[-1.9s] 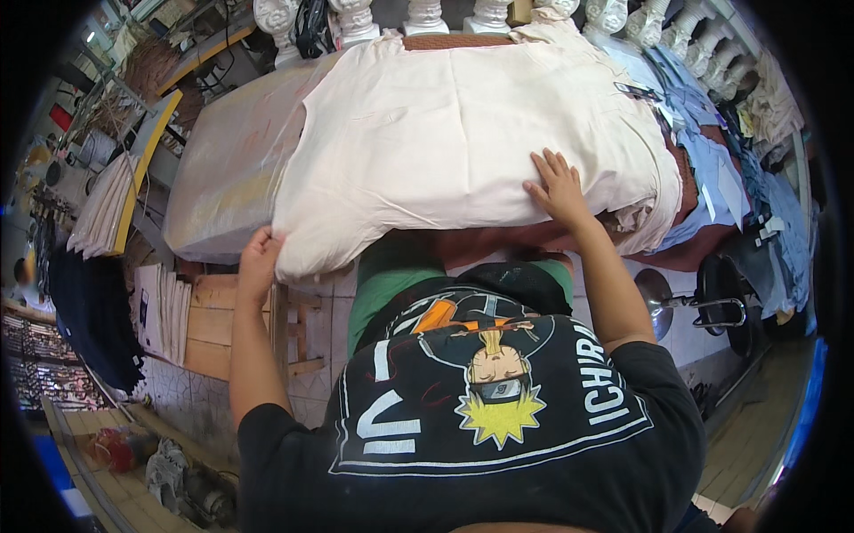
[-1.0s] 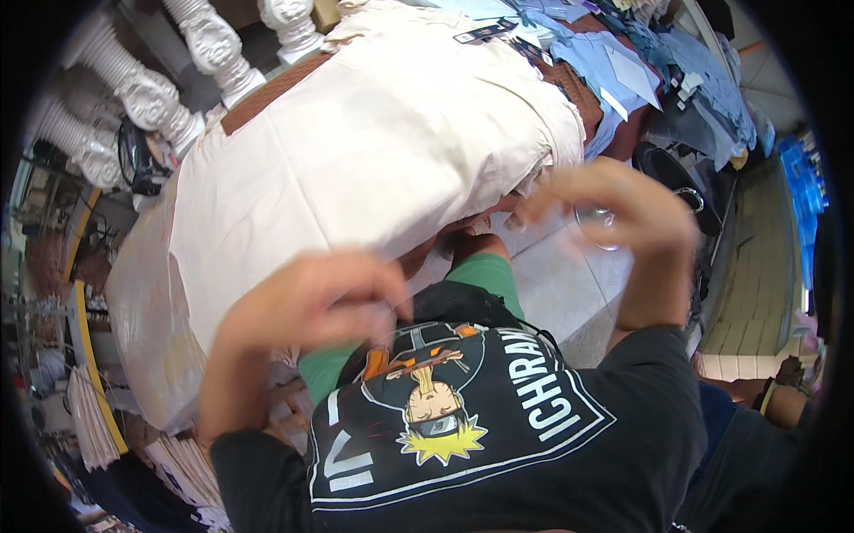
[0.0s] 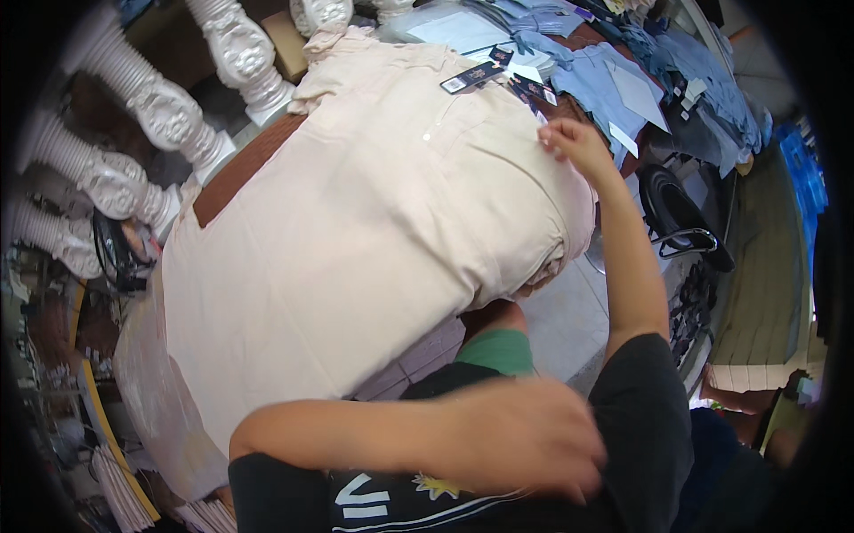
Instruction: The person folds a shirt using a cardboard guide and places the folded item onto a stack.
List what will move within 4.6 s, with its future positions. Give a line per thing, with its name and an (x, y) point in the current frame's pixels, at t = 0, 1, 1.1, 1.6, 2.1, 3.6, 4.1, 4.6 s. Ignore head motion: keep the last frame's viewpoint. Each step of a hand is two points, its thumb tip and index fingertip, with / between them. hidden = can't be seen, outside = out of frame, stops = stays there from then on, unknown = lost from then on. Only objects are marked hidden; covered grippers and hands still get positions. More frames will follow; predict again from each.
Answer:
grey and white cardboard sheet: (467, 33) (523, 63) (523, 67) (541, 70) (559, 78) (531, 59) (481, 71) (415, 55)
clear plastic bag: (460, 33) (518, 58) (519, 62) (537, 66) (553, 73) (523, 55) (481, 71) (415, 55)
left hand: (548, 471)/(567, 459) (380, 302)/(385, 287) (380, 302)/(385, 286) (383, 297)/(386, 282) (386, 294)/(390, 279) unknown
right hand: (544, 134)/(542, 136) (543, 71)/(545, 76) (544, 77)/(548, 82) (559, 84)/(559, 90) (585, 102)/(584, 101) (558, 85)/(561, 91) (520, 84)/(524, 81) (483, 42)/(464, 38)

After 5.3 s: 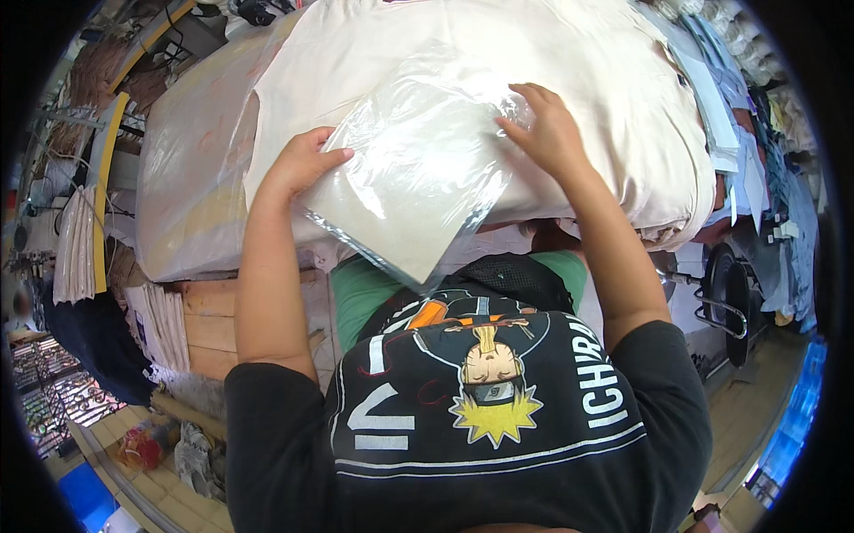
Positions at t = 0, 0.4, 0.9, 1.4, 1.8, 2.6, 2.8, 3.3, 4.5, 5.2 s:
grey and white cardboard sheet: (407, 173) (337, 139) (344, 136) (344, 69) (376, 145) (359, 155) (358, 152) (360, 156) (356, 156) (371, 143)
clear plastic bag: (420, 160) (364, 133) (374, 140) (386, 62) (414, 142) (389, 153) (389, 150) (448, 144) (469, 133) (377, 141)
left hand: (350, 155)/(345, 140) (430, 150)/(421, 109) (451, 148)/(445, 137) (216, 91)/(219, 68) (373, 110)/(361, 73) (468, 156)/(443, 115) (470, 156)/(444, 114) (469, 154)/(443, 114) (457, 108)/(422, 77) (485, 109)/(465, 88)
right hand: (508, 116)/(516, 95) (490, 130)/(504, 117) (480, 148)/(488, 111) outside (475, 80)/(496, 45) (495, 163)/(501, 159) (501, 157)/(507, 157) (550, 115)/(551, 113) (533, 62)/(534, 70) (457, 99)/(458, 105)

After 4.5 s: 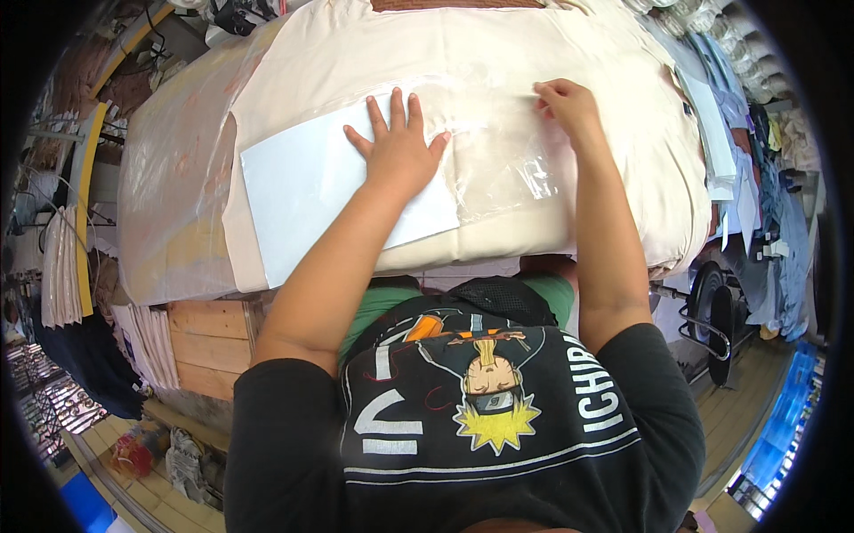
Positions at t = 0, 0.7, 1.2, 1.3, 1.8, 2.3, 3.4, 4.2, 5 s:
grey and white cardboard sheet: (340, 184) (363, 164) (391, 70) (426, 44) (416, 51) (407, 54) (360, 157) (340, 153) (347, 151)
clear plastic bag: (460, 160) (368, 166) (210, 158) (183, 188) (227, 356) (227, 342) (216, 350) stops
left hand: (449, 135)/(414, 97) (481, 155)/(461, 130) (152, 210)/(157, 210) (135, 266)/(138, 265) (240, 389)/(240, 392) (244, 353)/(225, 362) (271, 228)/(248, 209) (242, 226)/(233, 217) (345, 143)/(310, 114)
right hand: (535, 86)/(536, 93) (450, 130)/(451, 133) (492, 51)/(489, 59) (528, 43)/(522, 45) (514, 45)/(506, 38) (507, 44)/(502, 37) (452, 131)/(433, 112) (417, 143)/(434, 108) (418, 142)/(435, 114)

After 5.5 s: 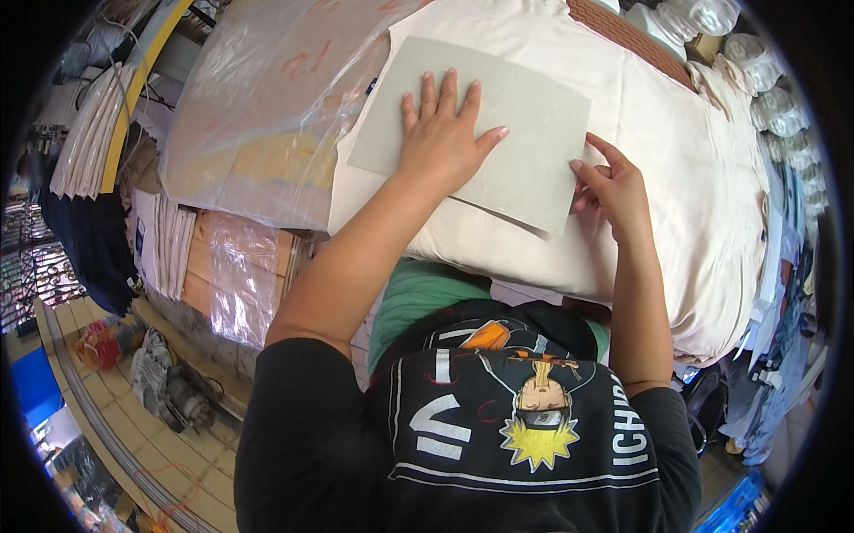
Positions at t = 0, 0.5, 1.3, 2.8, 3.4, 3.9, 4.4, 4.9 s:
cream long-sleeved shirt: (607, 127) (607, 127) (607, 127) (587, 192) (579, 193) (643, 214) (589, 143) (607, 162)
left hand: (503, 130)/(473, 81) (502, 129)/(471, 82) (501, 130)/(471, 81) (381, 241)/(377, 217) (346, 317)/(345, 307) (101, 156)/(171, 99) (369, 124)/(346, 117) (329, 143)/(310, 134)
right hand: (577, 166)/(586, 143) (574, 172)/(585, 146) (571, 172)/(583, 147) (643, 329)/(647, 324) (656, 337)/(649, 339) (755, 276)/(751, 260) (730, 248)/(732, 236) (715, 274)/(720, 269)

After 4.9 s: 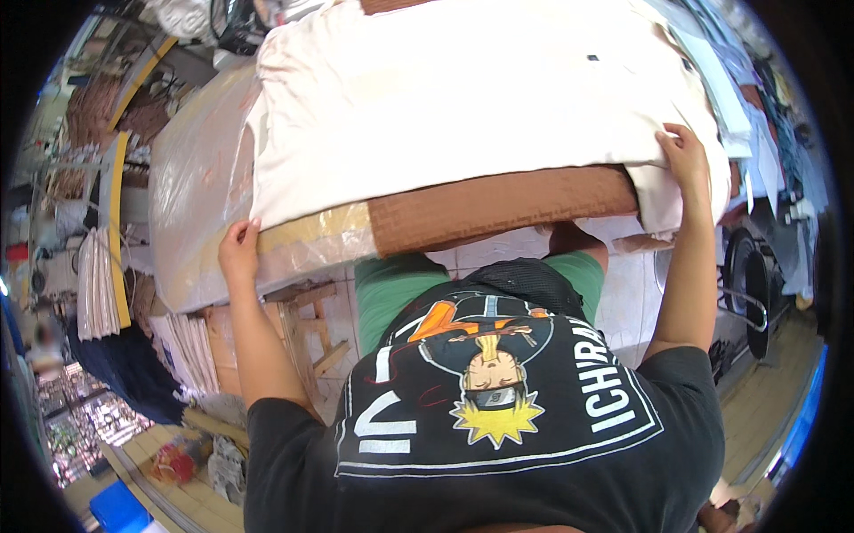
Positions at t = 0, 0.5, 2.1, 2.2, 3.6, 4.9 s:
cream long-sleeved shirt: (460, 107) (485, 93) (470, 128) (470, 128) (425, 103) (362, 105)
left hand: (257, 221)/(246, 221) (402, 105)/(395, 92) unknown
right hand: (657, 134)/(663, 127) (623, 69)/(623, 60) (466, 86)/(467, 86) (466, 85)/(468, 86) (532, 82)/(529, 48) (265, 25)/(268, 21)

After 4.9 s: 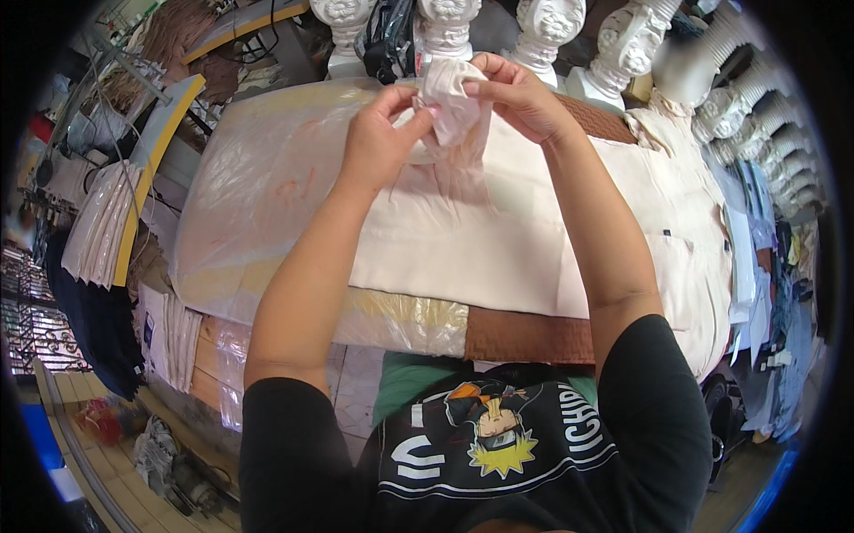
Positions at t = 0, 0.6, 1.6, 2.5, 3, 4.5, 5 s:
cream long-sleeved shirt: (507, 220) (531, 235) (514, 230) (513, 232) (517, 236) (543, 227) (552, 223)
left hand: (436, 114)/(424, 98) (462, 108)/(459, 95) (408, 128)/(413, 127) (391, 130)/(390, 122) (472, 118)/(472, 93) (419, 221)/(418, 182) (481, 222)/(468, 190)
right hand: (466, 86)/(463, 80) (493, 120)/(495, 108) (489, 112)/(483, 115) (489, 113)/(491, 107) (504, 97)/(496, 97) (575, 250)/(577, 241) (601, 257)/(594, 239)

